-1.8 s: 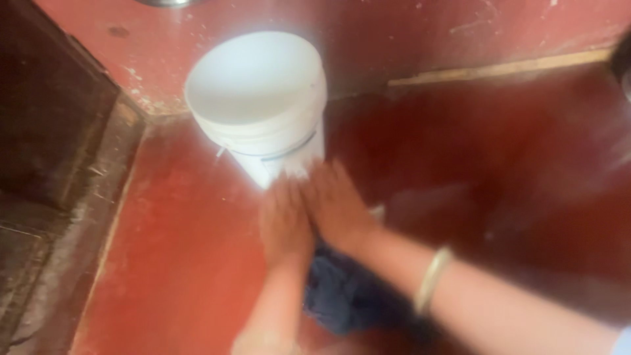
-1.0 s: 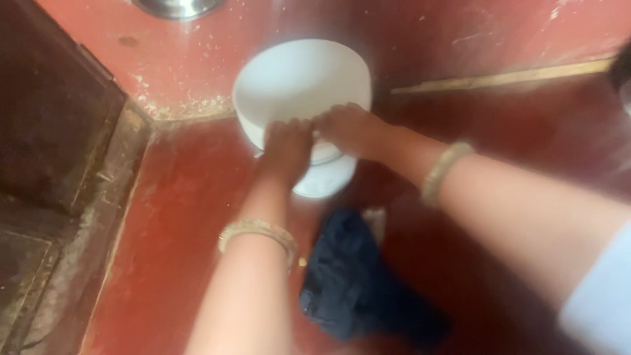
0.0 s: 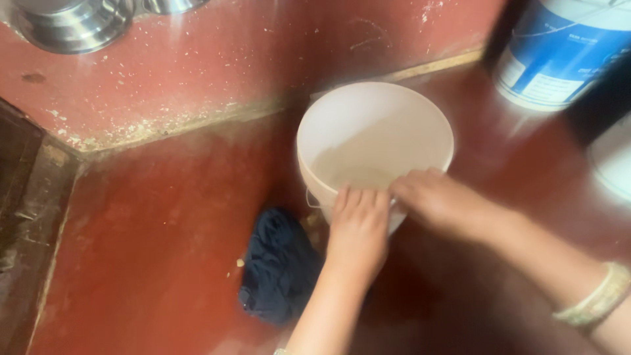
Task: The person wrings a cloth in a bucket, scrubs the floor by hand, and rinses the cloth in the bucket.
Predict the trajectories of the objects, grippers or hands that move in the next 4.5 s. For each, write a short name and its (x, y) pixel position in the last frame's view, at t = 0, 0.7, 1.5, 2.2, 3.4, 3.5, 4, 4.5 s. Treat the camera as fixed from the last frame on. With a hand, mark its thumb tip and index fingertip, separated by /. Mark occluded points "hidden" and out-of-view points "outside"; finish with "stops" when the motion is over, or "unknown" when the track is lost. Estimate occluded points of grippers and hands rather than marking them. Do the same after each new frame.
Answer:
open white plastic bucket: (374, 153) (378, 157) (378, 157) (378, 157) (345, 212) (346, 230) outside outside
dark blue cloth: (279, 268) (279, 268) (262, 261) hidden (393, 288) (409, 329) outside hidden
left hand: (376, 217)/(384, 197) (285, 249)/(260, 218) (288, 288)/(272, 269) (251, 247)/(183, 211) (374, 163)/(380, 141) (382, 168)/(388, 147) (394, 354)/(395, 340) outside
right hand: (401, 205)/(399, 202) (297, 238)/(278, 207) (297, 305)/(287, 271) (265, 233)/(220, 191) (414, 310)/(400, 281) (425, 327)/(410, 311) outside outside

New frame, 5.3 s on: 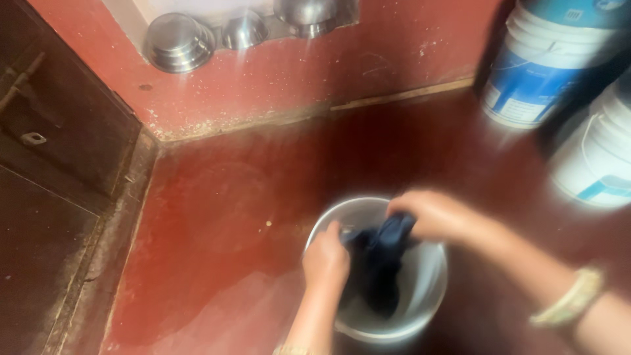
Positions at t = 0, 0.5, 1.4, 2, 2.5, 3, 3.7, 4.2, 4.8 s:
dark blue cloth: (378, 260) (357, 262) (361, 265) (359, 262) (337, 181) (347, 241) (349, 235) (354, 274) (321, 267)
left hand: (339, 242)/(342, 230) (355, 272)/(348, 262) (361, 266)/(353, 260) (352, 255)/(333, 225) (368, 231)/(350, 216) (334, 231)/(324, 212) (376, 245)/(354, 219) (376, 251)/(376, 231) (371, 228)/(361, 229)
right hand: (404, 235)/(386, 218) (375, 284)/(369, 270) (373, 285)/(365, 264) (359, 238)/(352, 228) (348, 137)/(335, 126) (372, 255)/(358, 210) (342, 219)/(329, 203) (359, 226)/(328, 228) (376, 238)/(372, 226)

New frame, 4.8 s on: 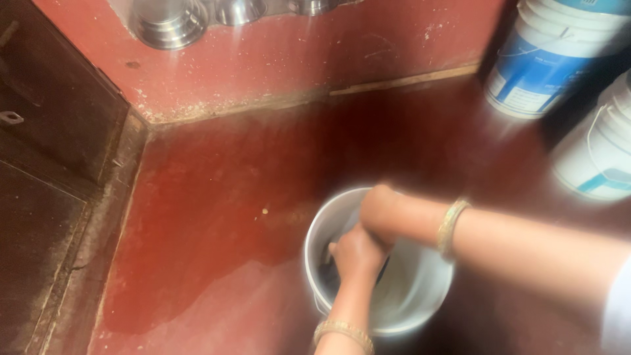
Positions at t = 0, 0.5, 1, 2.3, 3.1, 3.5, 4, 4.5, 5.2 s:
dark blue cloth: (333, 271) (381, 262) (376, 248) (389, 207) (406, 177) (389, 188) (368, 194) (375, 200) (372, 193)
left hand: (387, 233)/(376, 232) (333, 191)/(356, 198) (357, 208)/(380, 221) (378, 226)/(356, 201) (424, 214)/(395, 189) (424, 216)/(403, 193) (400, 199)/(385, 189) (380, 184)/(382, 178) (365, 188)/(378, 185)
right hand: (391, 242)/(386, 228) (367, 224)/(368, 218) (386, 186)/(370, 185) (400, 176)/(379, 201) (436, 196)/(410, 194) (404, 201)/(384, 196) (404, 193)/(389, 199) (408, 190)/(410, 196) (376, 251)/(367, 237)

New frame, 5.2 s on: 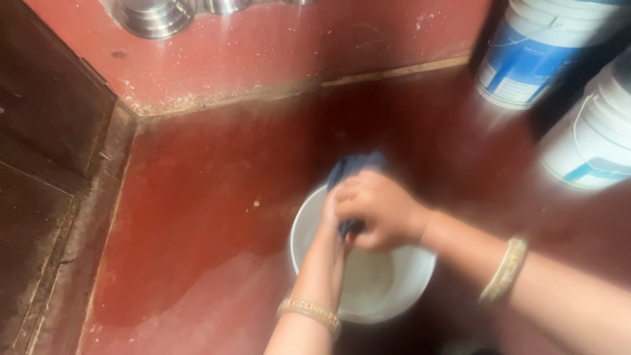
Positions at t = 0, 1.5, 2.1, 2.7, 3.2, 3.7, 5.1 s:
open white plastic bucket: (363, 254) (363, 254) (329, 228) (282, 169) (265, 157) (265, 148) (265, 148)
dark blue cloth: (352, 177) (359, 156) (337, 178) (283, 133) (264, 117) (276, 84) (367, 158)
left hand: (347, 173)/(361, 170) (331, 171)/(333, 163) (314, 200)/(318, 178) (264, 156)/(258, 132) (251, 146)/(245, 124) (257, 81)/(265, 73) (362, 174)/(369, 169)
right hand: (354, 234)/(344, 220) (370, 167)/(380, 138) (345, 189)/(358, 165) (294, 146)/(302, 121) (274, 131)/(282, 108) (288, 99)/(297, 75) (393, 171)/(387, 164)

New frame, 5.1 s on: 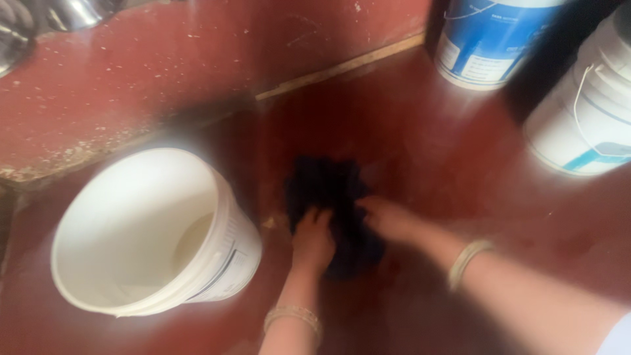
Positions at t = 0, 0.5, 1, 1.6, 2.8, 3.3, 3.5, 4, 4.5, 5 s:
dark blue cloth: (333, 209) (325, 195) (424, 190) (341, 221) (422, 180) (526, 163) (530, 166) (495, 190) (370, 228) (297, 237)
left hand: (332, 239)/(340, 226) (359, 234)/(343, 208) (437, 237)/(442, 206) (353, 275)/(345, 241) (450, 229)/(443, 192) (567, 221)/(554, 185) (569, 220)/(557, 181) (509, 238)/(502, 200) (378, 287)/(376, 253) (299, 305)/(299, 264)
right hand: (372, 220)/(361, 209) (361, 217)/(352, 210) (417, 200)/(423, 174) (323, 234)/(332, 208) (415, 190)/(417, 167) (527, 177)/(523, 164) (529, 175)/(529, 151) (472, 195)/(482, 171) (349, 237)/(359, 212) (271, 256)/(280, 228)

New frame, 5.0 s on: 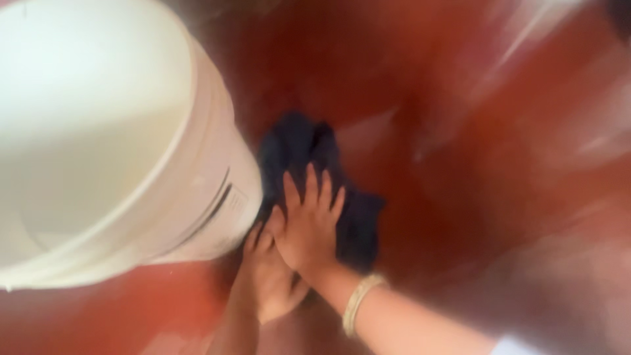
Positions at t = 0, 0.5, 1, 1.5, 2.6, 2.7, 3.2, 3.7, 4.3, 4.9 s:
dark blue cloth: (314, 189) (264, 173) (262, 123) (256, 115) (141, 241) (138, 249) (143, 291) (128, 282) (145, 222) (134, 206)
left hand: (310, 278)/(314, 225) (258, 244)/(253, 195) (266, 186)/(256, 145) (268, 178)/(256, 135) (166, 299)/(139, 258) (173, 304)/(141, 268) (189, 337)/(157, 301) (171, 330)/(139, 295) (179, 271)/(150, 234) (162, 250)/(134, 212)
right hand: (277, 211)/(290, 175) (227, 183)/(240, 151) (239, 131)/(244, 104) (236, 127)/(242, 98) (104, 257)/(112, 215) (104, 273)/(104, 231) (115, 321)/(105, 282) (104, 305)/(91, 269) (128, 232)/(120, 198) (121, 210)/(113, 176)

